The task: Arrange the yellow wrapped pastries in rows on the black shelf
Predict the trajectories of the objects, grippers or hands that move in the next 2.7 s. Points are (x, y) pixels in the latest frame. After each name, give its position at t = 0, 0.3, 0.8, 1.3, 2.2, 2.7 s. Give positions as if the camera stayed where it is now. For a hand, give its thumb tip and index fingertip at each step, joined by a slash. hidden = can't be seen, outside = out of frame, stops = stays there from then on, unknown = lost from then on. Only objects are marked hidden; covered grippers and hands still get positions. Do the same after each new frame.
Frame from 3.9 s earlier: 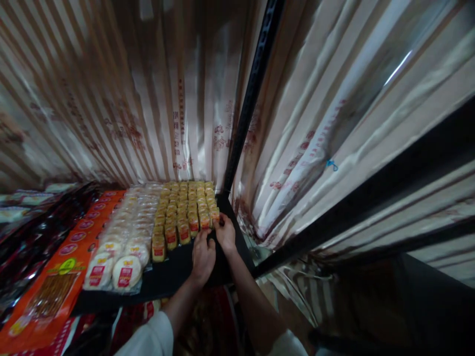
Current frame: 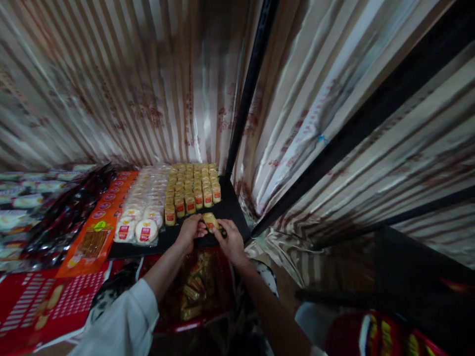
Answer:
yellow wrapped pastry: (211, 222) (219, 213) (216, 215) (223, 203) (218, 197) (217, 197)
right hand: (215, 230)/(214, 223) (222, 218)/(220, 214) (222, 220)/(226, 207) (224, 207)/(225, 202) (220, 201)/(221, 195) (221, 201)/(220, 195)

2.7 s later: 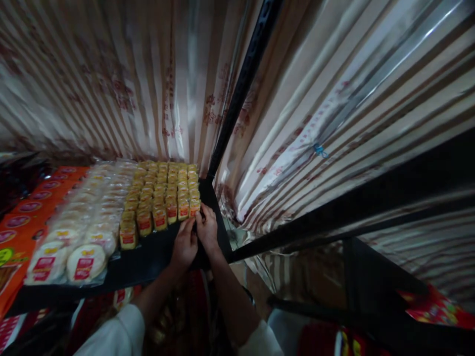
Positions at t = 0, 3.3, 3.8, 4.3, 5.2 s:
yellow wrapped pastry: hidden (201, 242) (209, 181) (202, 176) (201, 175)
left hand: (192, 235)/(197, 220) (189, 257)/(192, 245) (194, 183)/(202, 176) (194, 172)/(200, 172) (192, 173)/(197, 174)
right hand: (199, 214)/(199, 204) (202, 247)/(207, 230) (213, 185)/(214, 176) (204, 178)/(205, 170) (203, 179)/(205, 173)

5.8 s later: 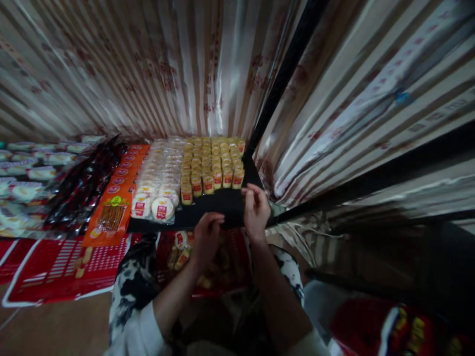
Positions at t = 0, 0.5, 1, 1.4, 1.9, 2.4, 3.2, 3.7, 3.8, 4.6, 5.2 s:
yellow wrapped pastry: hidden hidden (215, 250) (223, 234) (239, 216) (247, 188) (250, 149) (245, 151) (245, 152) (245, 147) (241, 151)
left hand: (216, 222)/(222, 218) (197, 268)/(200, 263) (207, 255)/(206, 245) (216, 244)/(220, 240) (227, 221)/(232, 223) (241, 190)/(248, 181) (248, 146)/(255, 141) (245, 146)/(247, 143) (245, 146)/(248, 143) (245, 142)/(250, 140) (215, 255)/(222, 253)
right hand: (248, 193)/(246, 186) (212, 269)/(208, 261) (223, 250)/(221, 233) (239, 236)/(236, 222) (245, 218)/(244, 215) (253, 202)/(261, 186) (255, 157)/(253, 147) (249, 160)/(248, 150) (251, 160)/(249, 150) (252, 161)/(249, 153) (239, 227)/(233, 223)

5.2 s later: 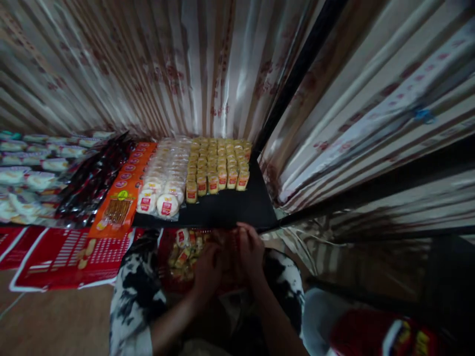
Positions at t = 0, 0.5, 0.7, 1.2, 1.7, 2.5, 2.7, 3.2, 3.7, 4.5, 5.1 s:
yellow wrapped pastry: hidden hidden hidden (202, 248) (245, 213) (258, 154) (254, 158) (252, 156) (251, 157) (252, 154) (248, 157)
left hand: (217, 253)/(224, 251) (201, 263)/(204, 258) unknown
right hand: (242, 227)/(237, 222) (213, 260)/(210, 257) (213, 257)/(209, 255) (212, 255)/(209, 247) (252, 221)/(248, 213) (260, 162)/(258, 154) (255, 163)/(254, 156) (253, 161)/(253, 155) (251, 162)/(252, 153) (254, 162)/(256, 151) (264, 195)/(263, 186)

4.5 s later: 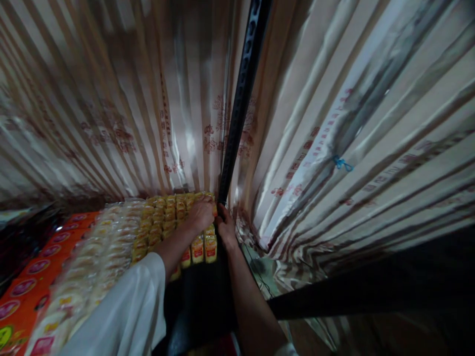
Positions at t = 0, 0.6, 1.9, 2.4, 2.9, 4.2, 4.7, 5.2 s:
yellow wrapped pastry: hidden hidden hidden outside outside (220, 221) (214, 220) (215, 222)
left hand: (209, 213)/(216, 209) (218, 304)/(236, 290) outside outside outside (211, 216)/(222, 211) (207, 216)/(216, 215) (214, 218)/(217, 221)
right hand: (218, 218)/(219, 204) (232, 280)/(230, 261) outside unknown

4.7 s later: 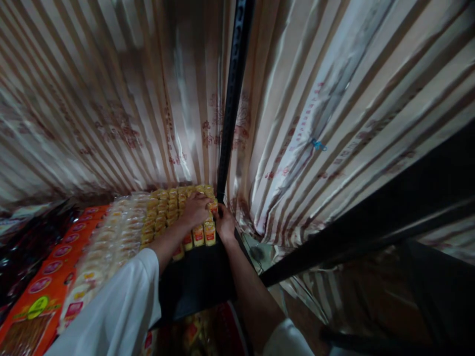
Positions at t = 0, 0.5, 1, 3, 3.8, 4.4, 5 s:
yellow wrapped pastry: hidden hidden hidden outside (216, 258) (220, 214) (217, 213)
right hand: (216, 212)/(215, 204) (215, 213)/(216, 204) (217, 214)/(217, 203) outside/(180, 342) (220, 271)/(220, 253) (222, 223)/(223, 213) (219, 220)/(221, 209)

